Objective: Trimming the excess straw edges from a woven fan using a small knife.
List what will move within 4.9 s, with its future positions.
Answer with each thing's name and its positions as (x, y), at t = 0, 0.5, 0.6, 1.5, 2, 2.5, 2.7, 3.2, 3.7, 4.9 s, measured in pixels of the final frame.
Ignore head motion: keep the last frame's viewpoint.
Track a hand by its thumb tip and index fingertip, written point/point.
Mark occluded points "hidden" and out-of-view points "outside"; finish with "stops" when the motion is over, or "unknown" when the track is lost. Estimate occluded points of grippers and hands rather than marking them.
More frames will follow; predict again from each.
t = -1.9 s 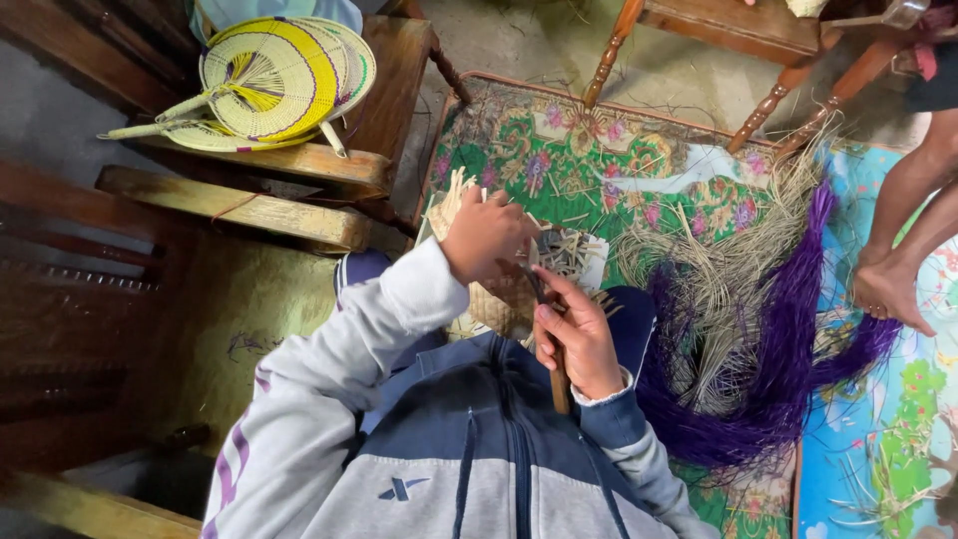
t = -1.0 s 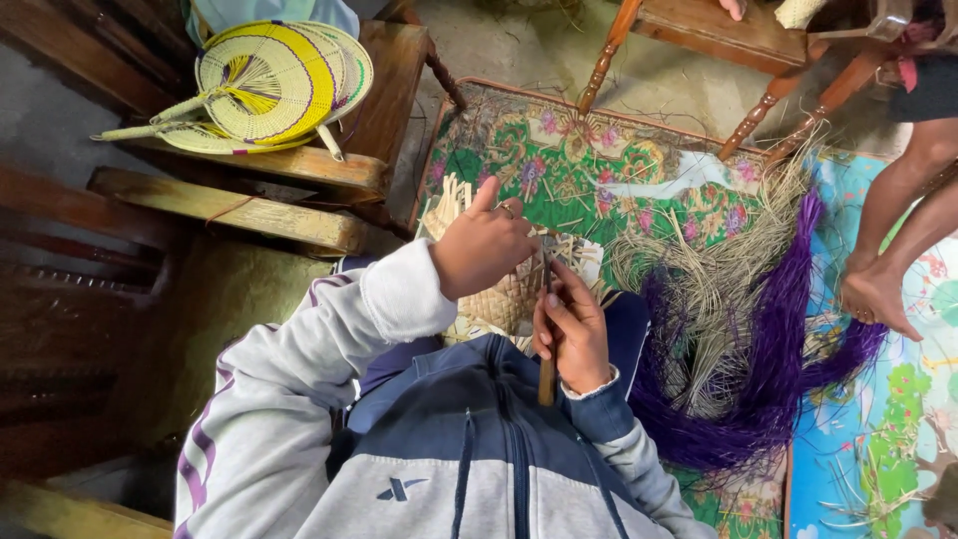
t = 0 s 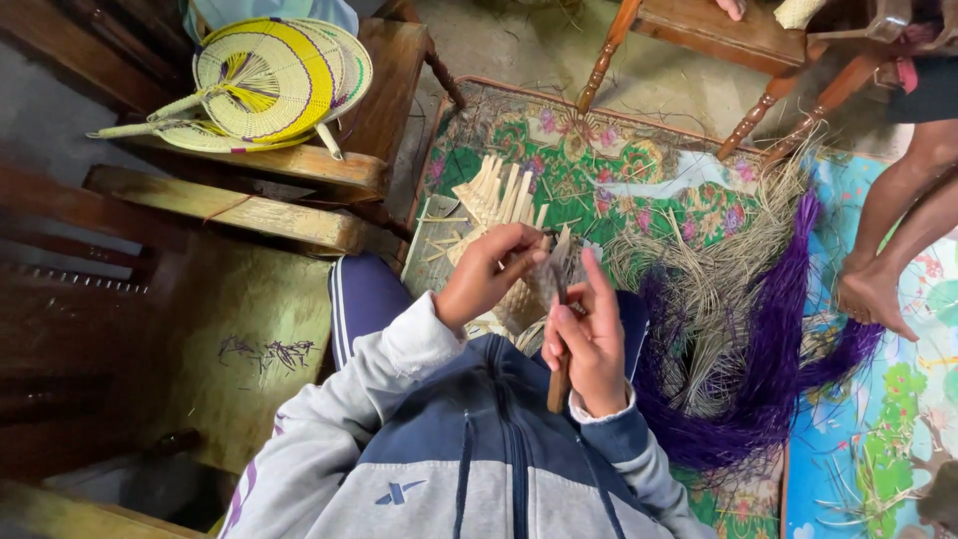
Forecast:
small wooden-handled knife: (561, 332) (555, 334) (557, 334) (556, 335) (550, 341) (549, 341) (555, 336) (561, 343) (548, 334) (581, 328)
left hand: (547, 253)/(543, 244) (547, 267)/(545, 265) (548, 269)/(546, 269) (532, 269)/(530, 266) (519, 264)/(512, 255) (525, 272)/(512, 258) (527, 271)/(518, 257) (539, 256)/(535, 249) (540, 265)/(536, 267) (543, 256)/(538, 259)
right hand: (561, 309)/(591, 252) (549, 308)/(555, 265) (550, 307)/(554, 265) (543, 305)/(541, 261) (536, 313)/(530, 273) (536, 317)/(531, 278) (547, 308)/(547, 269) (557, 315)/(572, 255) (544, 298)/(545, 257) (570, 285)/(576, 233)

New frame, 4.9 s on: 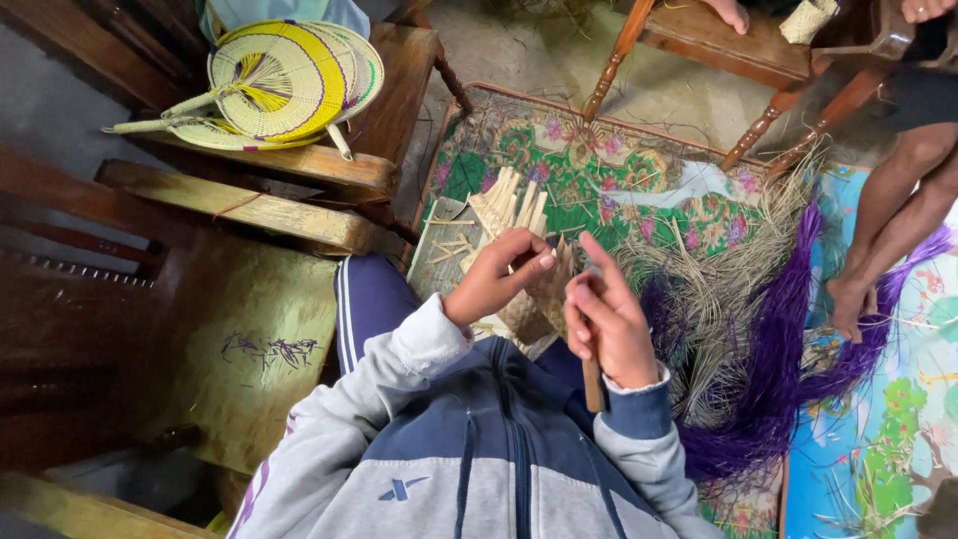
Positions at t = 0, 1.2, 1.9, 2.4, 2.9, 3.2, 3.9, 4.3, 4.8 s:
small wooden-handled knife: (588, 329) (570, 327) (568, 328) (572, 332) (577, 332) (588, 335) (574, 333) (576, 334) (586, 325)
unfinished woven straw fan: (524, 266) (523, 267) (523, 272) (525, 278) (526, 279) (547, 278) (537, 276) (538, 276) (544, 281)
left hand: (552, 258)/(547, 261) (552, 255)/(546, 249) (546, 256)/(541, 243) (539, 267)/(529, 264) (544, 273)/(548, 248) (571, 270)/(567, 254) (568, 268)/(563, 263) (571, 271)/(567, 268) (562, 274)/(558, 273)
right hand: (578, 287)/(585, 236) (563, 298)/(561, 260) (565, 298)/(565, 260) (567, 304)/(567, 266) (575, 303)/(575, 265) (595, 300)/(602, 259) (572, 297)/(576, 259) (569, 300)/(573, 258) (584, 294)/(584, 260)

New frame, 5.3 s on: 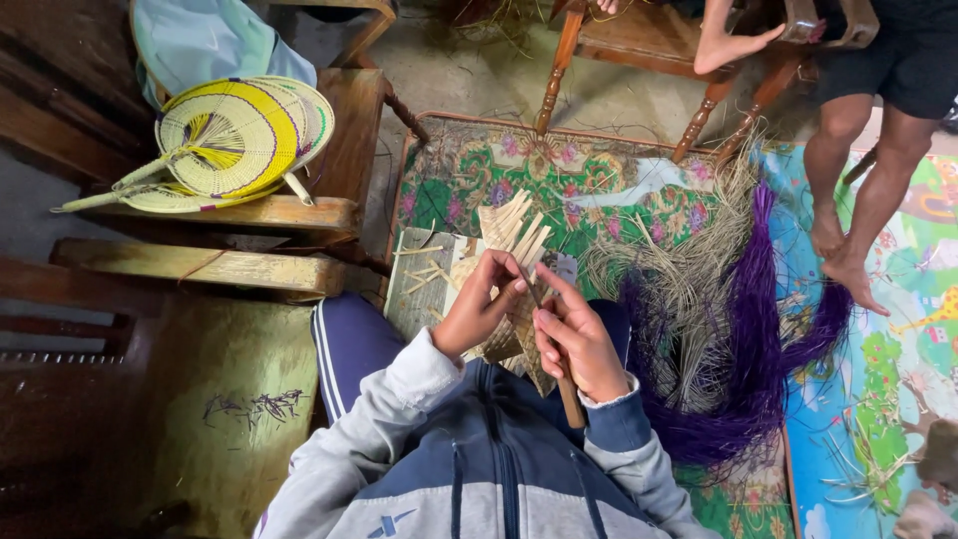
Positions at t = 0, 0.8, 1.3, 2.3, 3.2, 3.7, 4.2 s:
small wooden-handled knife: (554, 347) (554, 347) (563, 347) (566, 345) (558, 343) (597, 336) (566, 351)
left hand: (525, 281)/(516, 272) (519, 286)/(535, 273) (523, 282)/(522, 279) (544, 268)/(541, 265) (532, 273)/(531, 279) (525, 275)/(526, 278) (509, 261)/(519, 259)
right hand: (539, 315)/(541, 265) (540, 319)/(535, 283) (549, 318)/(544, 284) (558, 309)/(567, 258) (546, 305)/(541, 270) (590, 294)/(589, 246) (552, 309)/(545, 272)

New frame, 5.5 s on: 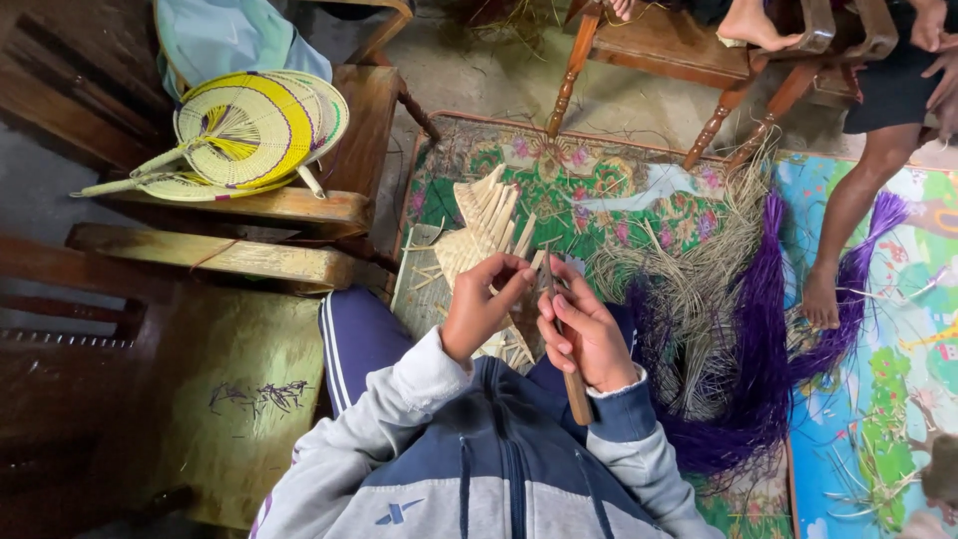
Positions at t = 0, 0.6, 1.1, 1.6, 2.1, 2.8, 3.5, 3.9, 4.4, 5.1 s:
small wooden-handled knife: (563, 338) (546, 346) (555, 326) (547, 345) (545, 347) (533, 345) (543, 345) (595, 320) (554, 329) (538, 344)
left hand: (532, 270)/(530, 270) (510, 283)/(511, 288) (506, 293)/(504, 295) (512, 289)/(507, 286) (513, 281)/(513, 284) (507, 278)/(505, 282) (510, 287)/(507, 288) (508, 290)/(507, 292) (493, 278)/(499, 264) (516, 283)/(512, 281)
right hand: (557, 299)/(549, 260) (528, 310)/(521, 274) (541, 285)/(519, 264) (528, 301)/(511, 268) (529, 306)/(521, 264) (523, 309)/(515, 274) (524, 314)/(517, 281) (587, 276)/(578, 237) (538, 290)/(520, 263) (533, 302)/(521, 277)

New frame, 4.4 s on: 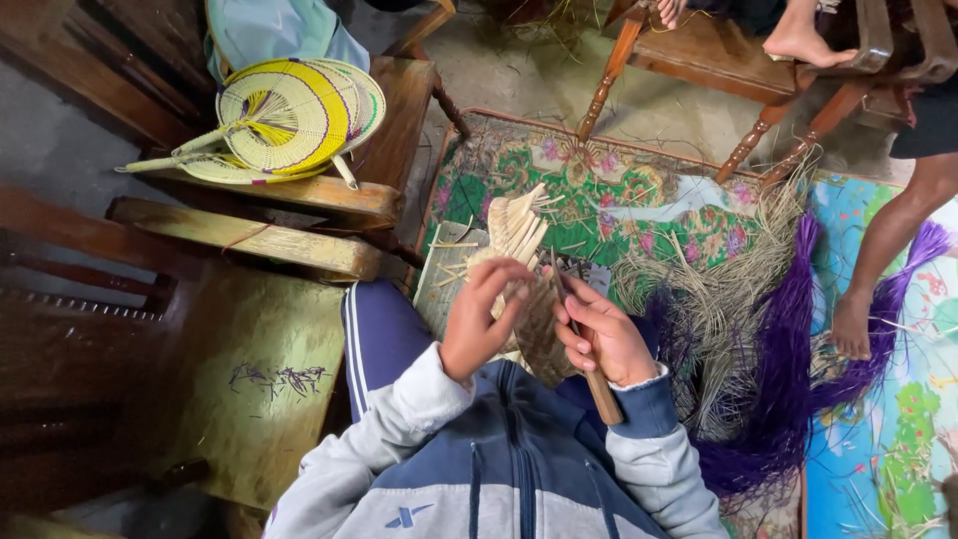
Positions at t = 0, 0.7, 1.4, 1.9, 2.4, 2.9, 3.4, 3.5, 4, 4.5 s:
small wooden-handled knife: (581, 341) (565, 355) (582, 366) (585, 377) (584, 381) (576, 374) (575, 359) (575, 361) (589, 372) (573, 373)
left hand: (526, 286)/(532, 272) (547, 292)/(542, 289) (545, 298)/(540, 302) (548, 307)/(540, 309) (537, 291)/(530, 286) (547, 284)/(542, 288) (553, 290)/(548, 294) (553, 294)/(548, 298) (542, 303)/(537, 305) (544, 304)/(539, 306)
right hand: (568, 301)/(551, 272) (563, 313)/(552, 286) (562, 318)/(553, 289) (563, 327)/(551, 293) (563, 334)/(548, 302) (571, 333)/(565, 287) (567, 313)/(559, 278) (565, 318)/(557, 281) (569, 327)/(561, 281) (554, 330)/(550, 283)

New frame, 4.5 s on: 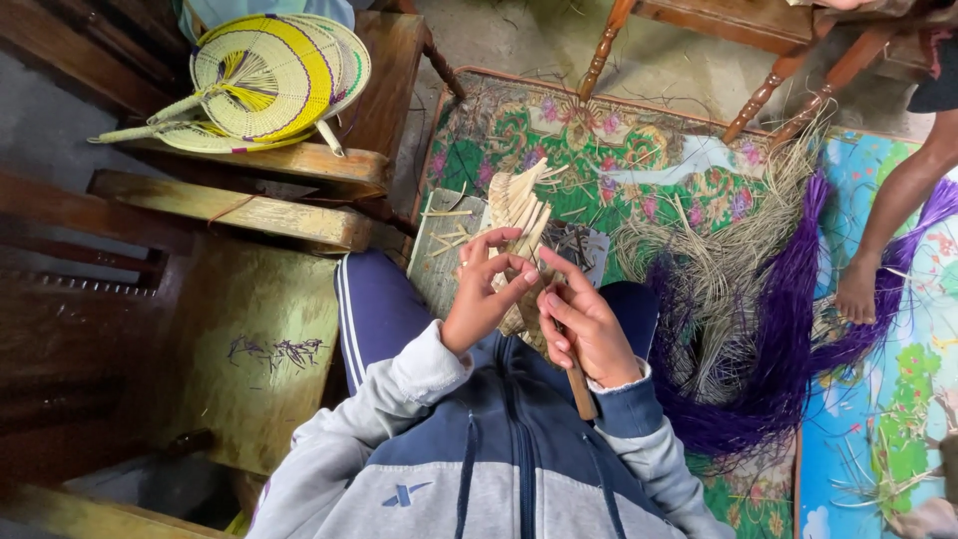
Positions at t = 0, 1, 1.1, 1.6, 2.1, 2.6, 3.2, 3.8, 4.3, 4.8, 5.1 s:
small wooden-handled knife: (566, 341) (577, 335) (579, 330) (576, 332) (577, 331) (573, 329) (558, 339) (583, 299) (580, 277) (586, 325) (613, 310)
unfinished woven straw fan: (524, 258) (531, 265) (532, 264) (531, 262) (532, 262) (534, 261) (527, 262) (538, 264) (532, 222) (503, 229) (521, 239)
left hand: (536, 271)/(531, 273) (541, 271)/(536, 272) (542, 271)/(536, 272) (545, 263)/(538, 267) (548, 260)/(541, 266) (542, 260)/(538, 267) (534, 262)/(531, 268) (538, 263)/(533, 264) (530, 210)/(487, 165) (535, 264)/(529, 256) (552, 240)/(543, 244)
right hand: (547, 297)/(543, 249) (570, 288)/(558, 255) (575, 286)/(570, 249) (563, 285)/(557, 249) (564, 285)/(555, 251) (556, 286)/(546, 254) (551, 287)/(544, 258) (564, 247)/(549, 227) (553, 227)/(542, 192) (565, 292)/(551, 258) (604, 253)/(604, 209)

